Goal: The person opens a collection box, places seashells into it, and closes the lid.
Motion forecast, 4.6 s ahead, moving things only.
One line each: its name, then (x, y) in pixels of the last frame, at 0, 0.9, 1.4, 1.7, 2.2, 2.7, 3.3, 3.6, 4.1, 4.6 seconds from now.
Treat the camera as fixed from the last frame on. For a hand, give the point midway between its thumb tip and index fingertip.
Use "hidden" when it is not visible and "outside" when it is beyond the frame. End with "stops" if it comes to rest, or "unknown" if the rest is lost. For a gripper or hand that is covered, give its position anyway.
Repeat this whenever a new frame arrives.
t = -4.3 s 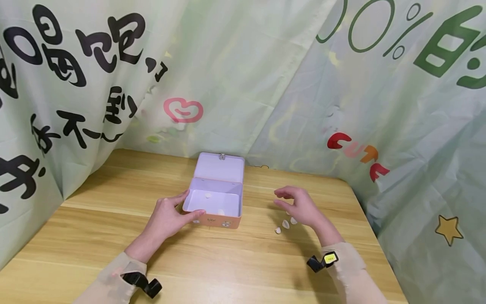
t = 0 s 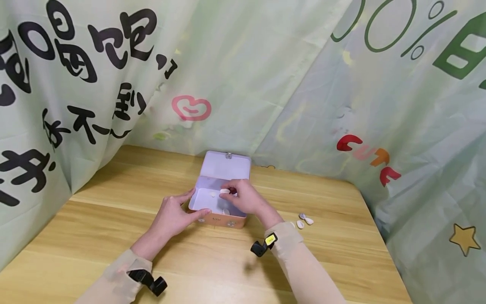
white ridged seashell: (292, 224) (292, 224) (292, 224) (292, 224) (292, 224) (292, 224) (292, 225) (292, 221) (291, 214) (286, 207)
right hand: (223, 195) (228, 193) (249, 192) (264, 196) (286, 205) (295, 220) (294, 227) (293, 224) (292, 217) (286, 208)

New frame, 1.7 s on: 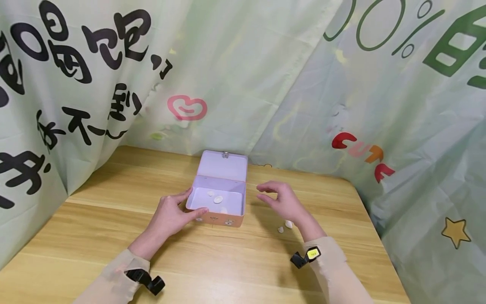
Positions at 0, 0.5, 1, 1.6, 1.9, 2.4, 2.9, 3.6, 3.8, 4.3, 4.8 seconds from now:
white ridged seashell: (289, 224) (289, 224) (289, 224) (289, 223) (289, 219) (287, 212) (282, 205) (268, 191) (261, 189) (242, 187) (227, 190)
right hand: (261, 194) (282, 203) (292, 218) (291, 225) (289, 222) (288, 214) (282, 206) (267, 194) (260, 191) (241, 190) (225, 195)

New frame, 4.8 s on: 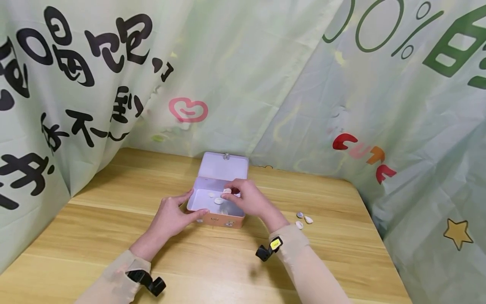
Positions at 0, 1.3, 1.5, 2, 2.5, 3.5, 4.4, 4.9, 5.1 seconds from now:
white ridged seashell: (227, 191) hidden hidden (220, 208) stops
right hand: (225, 196) (213, 196) (215, 195) (237, 192) (264, 197) (303, 212) (302, 217) stops

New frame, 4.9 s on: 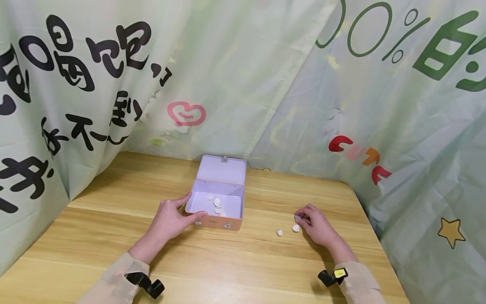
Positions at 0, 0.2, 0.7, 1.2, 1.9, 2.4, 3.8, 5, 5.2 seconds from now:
gray-purple seashell: (298, 219) (298, 218) (298, 217) (298, 217) (298, 216) (299, 218) (268, 194) (229, 193) (227, 194)
right hand: (300, 219) (300, 219) (300, 218) (299, 218) (300, 218) (301, 222) (270, 198) (231, 197) (230, 197)

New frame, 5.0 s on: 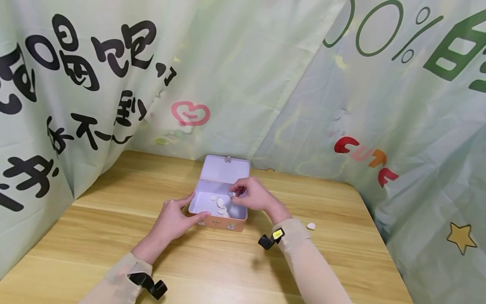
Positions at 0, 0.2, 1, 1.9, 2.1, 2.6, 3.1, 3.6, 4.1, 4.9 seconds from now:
white round seashell: (299, 231) (299, 231) (299, 231) (299, 231) (300, 230) (298, 229) (297, 221) (287, 209) (269, 199) (238, 191)
right hand: (235, 198) (234, 197) (260, 199) (300, 226) (301, 231) (300, 232) (299, 225) (289, 213) (269, 203) (238, 195)

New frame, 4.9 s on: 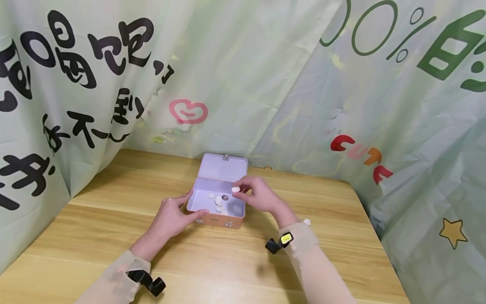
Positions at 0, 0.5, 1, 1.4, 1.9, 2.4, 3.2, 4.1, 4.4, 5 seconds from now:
white round seashell: (235, 189) (218, 190) (212, 192) (212, 197) (212, 203) (212, 209) stops
white teardrop seashell: (307, 222) (307, 222) (307, 222) (307, 222) (307, 222) (307, 222) (307, 222) (308, 222) (308, 221) (295, 208)
right hand: (236, 193) (219, 194) (213, 196) (213, 196) (228, 194) (261, 196) (296, 208) (309, 225) (308, 224) (295, 210)

